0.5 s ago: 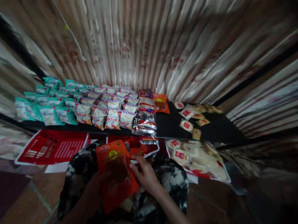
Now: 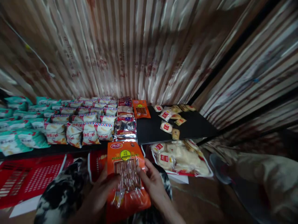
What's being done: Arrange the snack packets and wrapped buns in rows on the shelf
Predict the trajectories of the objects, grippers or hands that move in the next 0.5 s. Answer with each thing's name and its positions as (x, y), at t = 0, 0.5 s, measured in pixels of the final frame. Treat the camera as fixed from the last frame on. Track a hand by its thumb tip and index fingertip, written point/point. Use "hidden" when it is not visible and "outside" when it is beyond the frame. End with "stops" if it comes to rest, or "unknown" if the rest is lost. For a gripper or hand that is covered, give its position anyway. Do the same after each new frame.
orange spicy-stick snack packet: (127, 179) (152, 177)
left hand: (120, 176)/(117, 163) (146, 167)/(138, 151)
right hand: (138, 167)/(133, 159) (163, 162)/(157, 154)

